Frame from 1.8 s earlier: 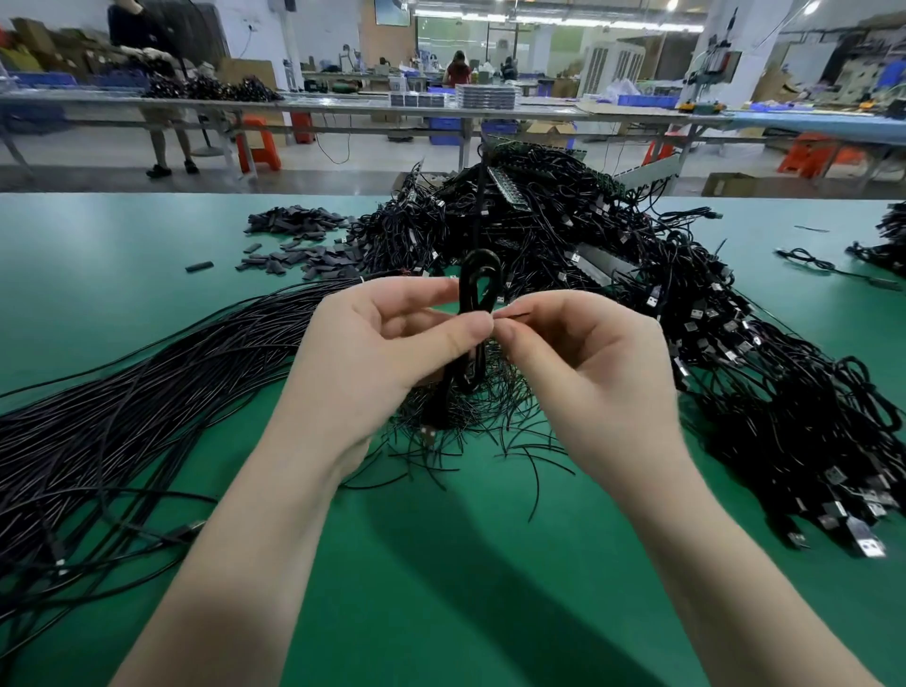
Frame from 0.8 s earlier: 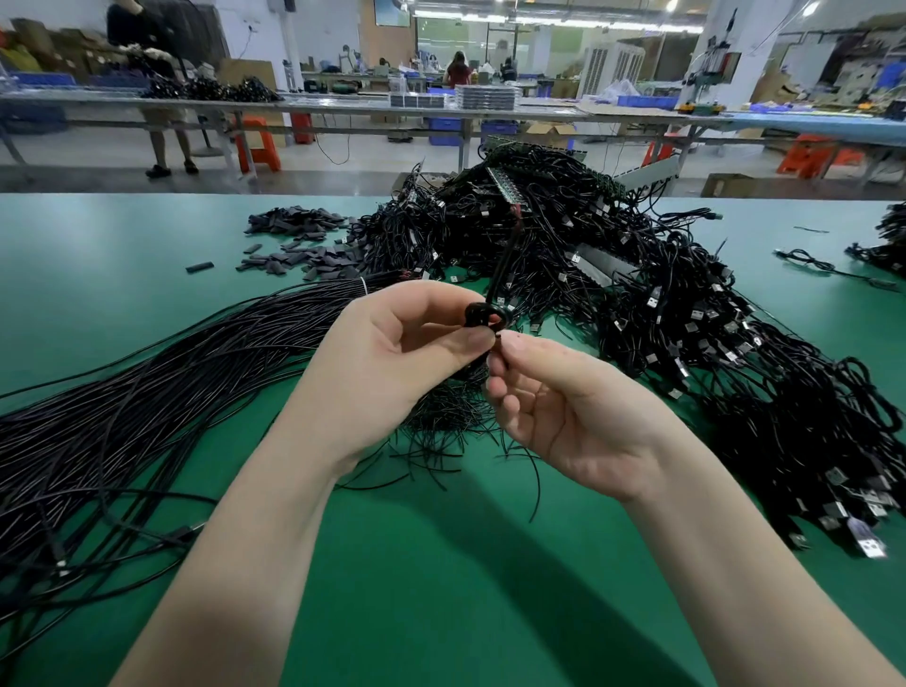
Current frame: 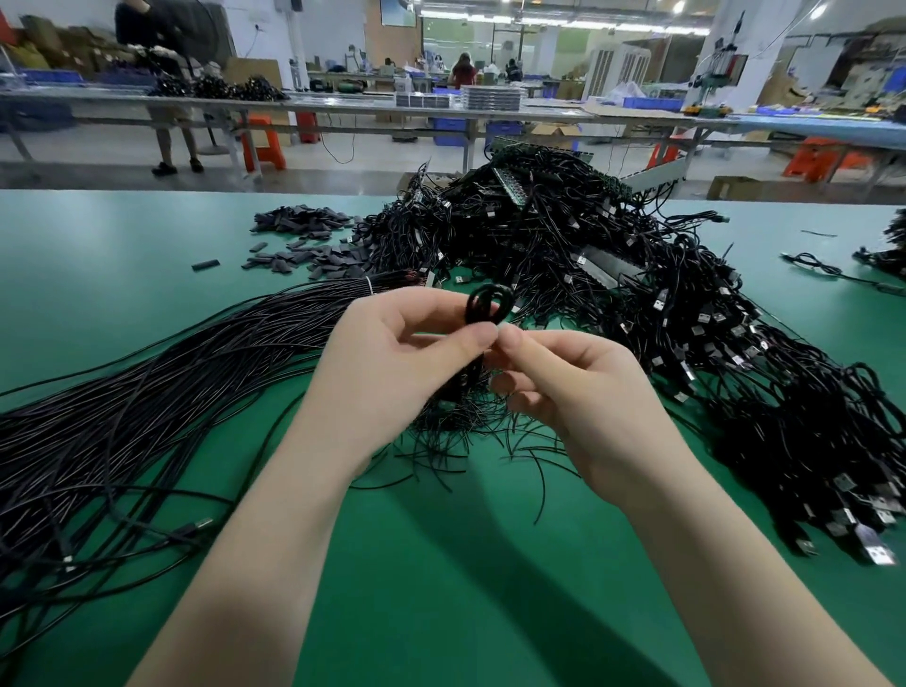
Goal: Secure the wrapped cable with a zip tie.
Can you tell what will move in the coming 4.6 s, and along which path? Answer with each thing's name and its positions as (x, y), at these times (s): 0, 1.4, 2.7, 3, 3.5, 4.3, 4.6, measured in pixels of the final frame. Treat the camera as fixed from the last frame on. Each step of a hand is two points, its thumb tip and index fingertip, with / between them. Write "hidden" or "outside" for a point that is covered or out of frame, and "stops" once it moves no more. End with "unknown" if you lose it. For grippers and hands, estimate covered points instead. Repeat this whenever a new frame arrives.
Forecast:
black USB cable: (477, 340) (495, 329) (489, 342) (483, 349) (495, 353) (834, 352) hidden
thin black tie: (497, 333) (495, 352) hidden hidden hidden hidden hidden
left hand: (495, 332)/(507, 306) (488, 333)/(509, 272) (541, 388)/(531, 313) (513, 365)/(553, 328) (507, 348)/(522, 312) (480, 413)/(495, 368) (425, 439)/(441, 401)
right hand: (497, 336)/(481, 348) (503, 347)/(493, 359) (500, 333)/(487, 336) (502, 334)/(489, 336) (506, 339)/(504, 338) (828, 350)/(847, 355) (787, 398)/(893, 377)

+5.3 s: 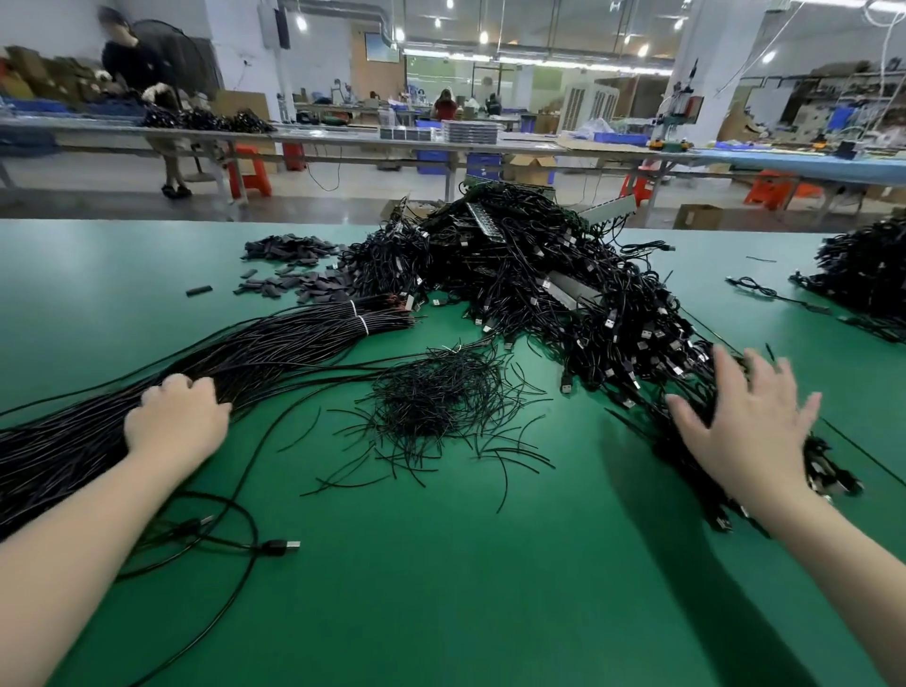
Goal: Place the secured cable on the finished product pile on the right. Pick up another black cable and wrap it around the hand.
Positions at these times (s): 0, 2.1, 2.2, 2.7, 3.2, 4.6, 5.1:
black USB cable: hidden (549, 360) (552, 400) (479, 462) (465, 478) (562, 391) (435, 406)
left hand: (224, 401)/(203, 390) (390, 360)/(395, 357) (391, 338)/(391, 339) (443, 280)/(466, 287) (435, 289)/(479, 319) (451, 314)/(481, 351) (421, 284)/(505, 313)
right hand: (673, 397)/(725, 351) (754, 362)/(745, 365) (703, 467)/(696, 469) (450, 390)/(439, 400) (413, 409)/(389, 434) (512, 322)/(467, 336) (434, 421)/(436, 461)

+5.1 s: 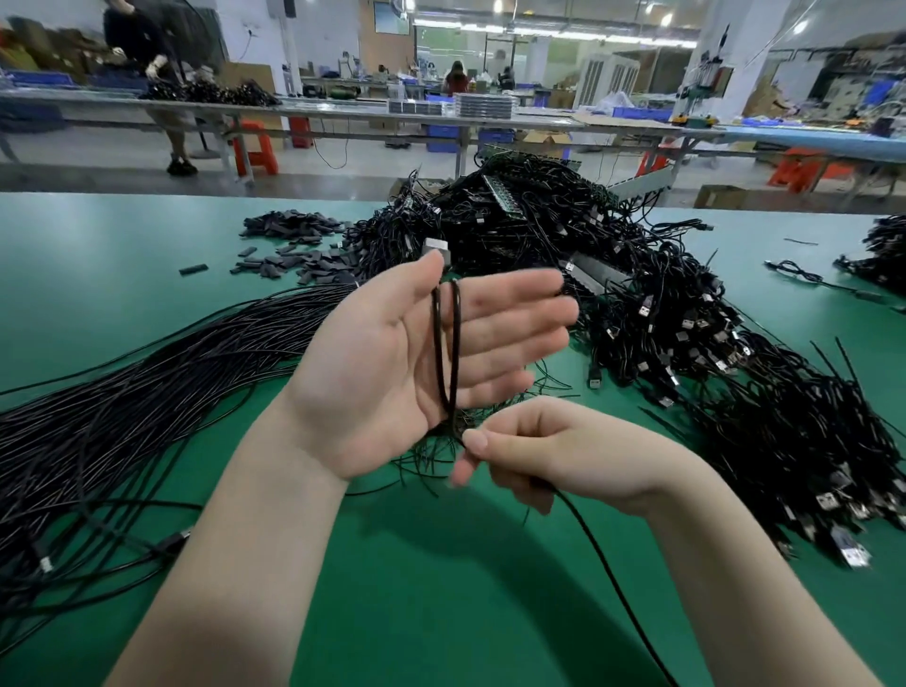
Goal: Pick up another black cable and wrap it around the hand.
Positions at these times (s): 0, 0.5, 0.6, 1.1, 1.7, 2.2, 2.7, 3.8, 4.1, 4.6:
black USB cable: (456, 418) (476, 333) (455, 327) (477, 333) (450, 383) (442, 324) (475, 364) (488, 451) (481, 462) (442, 379)
left hand: (441, 264)/(549, 303) (459, 269)/(534, 299) (437, 257)/(525, 277) (458, 274)/(535, 313) (492, 302)/(552, 377) (422, 226)/(519, 266) (495, 277)/(514, 333) (495, 456)/(474, 437) (488, 472)/(471, 456) (438, 381)/(446, 402)
right hand: (454, 435)/(455, 482) (546, 323)/(509, 343) (522, 341)/(486, 361) (499, 361)/(447, 380) (525, 337)/(547, 398) (458, 384)/(450, 438) (443, 394)/(478, 375) (478, 454)/(492, 491) (471, 460)/(489, 489) (528, 393)/(536, 385)

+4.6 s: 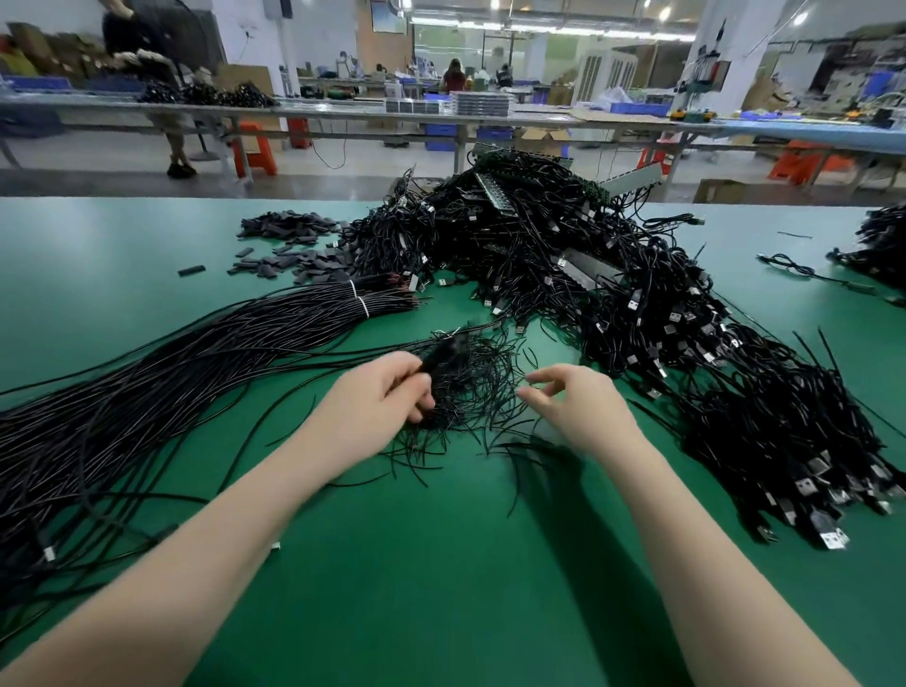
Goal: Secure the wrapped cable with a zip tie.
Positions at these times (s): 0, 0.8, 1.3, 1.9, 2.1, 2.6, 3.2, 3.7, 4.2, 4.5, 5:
black USB cable: (429, 371) (430, 290) (429, 294) (434, 301) (437, 302) (475, 329) (485, 340) (499, 365) (544, 417) (497, 317) (483, 298)
thin black tie: hidden hidden (497, 412) (514, 383) (512, 371) (483, 346) (480, 352) (508, 332) (545, 388) (516, 328) (483, 317)
left hand: (425, 373)/(433, 393) (420, 297)/(443, 325) (421, 295)/(434, 330) (433, 304)/(446, 339) (436, 308)/(447, 343) (470, 335)/(448, 367) (482, 350)/(452, 363) (488, 363)/(457, 386) (546, 424)/(504, 445) (510, 306)/(503, 344) (473, 287)/(474, 335)
right hand: (516, 385)/(525, 378) (502, 421)/(509, 424) (511, 404)/(500, 402) (523, 380)/(518, 381) (523, 366)/(515, 368) (488, 341)/(495, 340) (489, 346)/(504, 350) (512, 331)/(507, 329) (554, 369)/(551, 375) (521, 335)/(538, 337) (488, 315)/(492, 332)

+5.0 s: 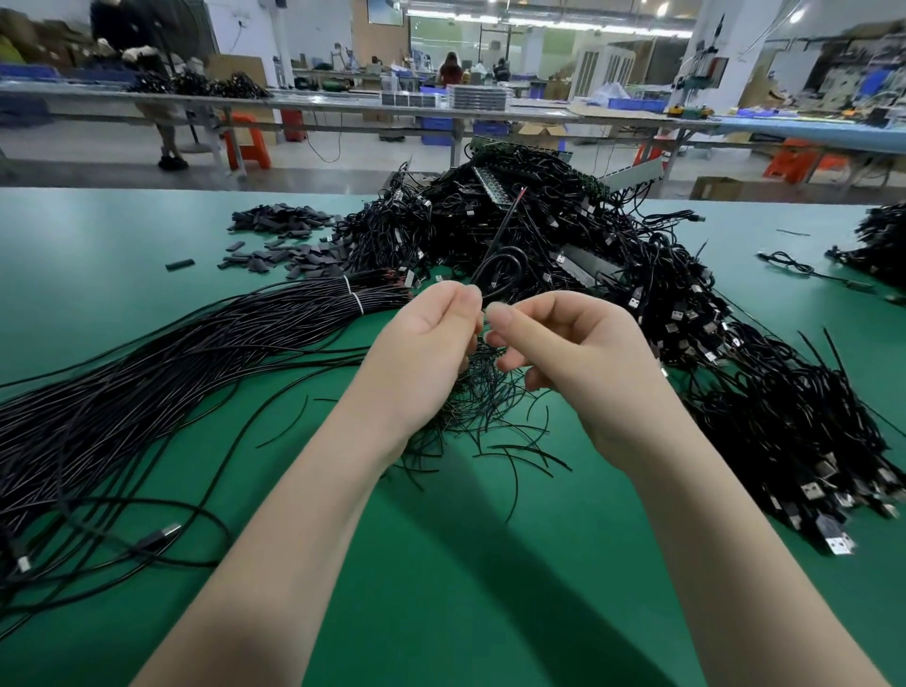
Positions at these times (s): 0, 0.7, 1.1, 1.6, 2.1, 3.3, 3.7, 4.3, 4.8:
black USB cable: (484, 295) (484, 303) (462, 330) (455, 332) (418, 370) (449, 318) (465, 305) (451, 307) (464, 299)
thin black tie: (484, 314) hidden hidden hidden (447, 369) (473, 311) (493, 317) (476, 315) (491, 313)
left hand: (473, 283)/(474, 333) (468, 295)/(473, 331) (501, 321)/(483, 346) (468, 302)/(461, 341) (462, 338)/(466, 367) (480, 304)/(479, 295) (485, 311)/(491, 289) (472, 288)/(477, 284) (485, 292)/(499, 283)
right hand: (490, 312)/(493, 330) (481, 321)/(485, 323) (478, 341)/(490, 369) (472, 346)/(474, 351) (476, 353)/(459, 377) (481, 310)/(489, 290) (490, 331)/(473, 336) (484, 304)/(471, 316) (470, 329)/(478, 324)

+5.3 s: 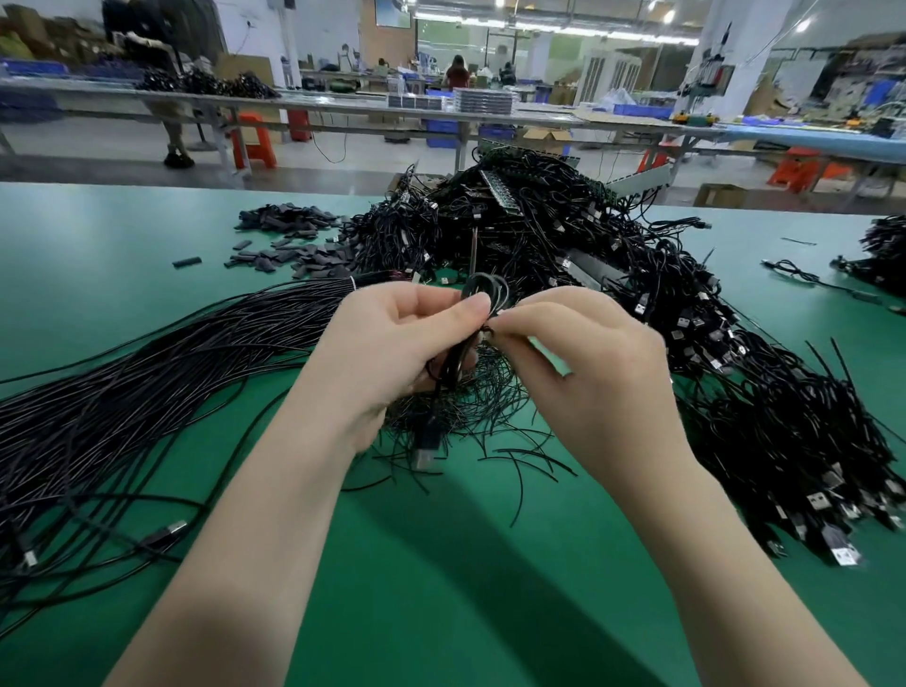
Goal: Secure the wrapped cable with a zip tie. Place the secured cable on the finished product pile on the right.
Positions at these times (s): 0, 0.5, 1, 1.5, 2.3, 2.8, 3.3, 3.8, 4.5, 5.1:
black USB cable: (464, 337) (474, 298) (484, 299) (477, 326) (498, 328) (490, 335) (548, 371) hidden hidden hidden
thin black tie: (486, 329) (500, 313) (512, 312) hidden hidden hidden hidden hidden hidden hidden
left hand: (496, 301)/(483, 307) (494, 302)/(477, 273) (511, 300)/(499, 265) (522, 302)/(520, 305) (506, 318)/(528, 302) (499, 310)/(516, 309) (543, 344)/(558, 335) (386, 363)/(395, 328) (158, 401)/(174, 404) (74, 220)/(72, 213)
right hand: (505, 326)/(499, 322) (497, 320)/(480, 320) (488, 320)/(491, 328) (507, 321)/(488, 316) (496, 318)/(479, 287) (495, 325)/(479, 296) (547, 358)/(536, 338) (793, 405)/(826, 388) (576, 481)/(586, 436) (541, 483)/(545, 449)

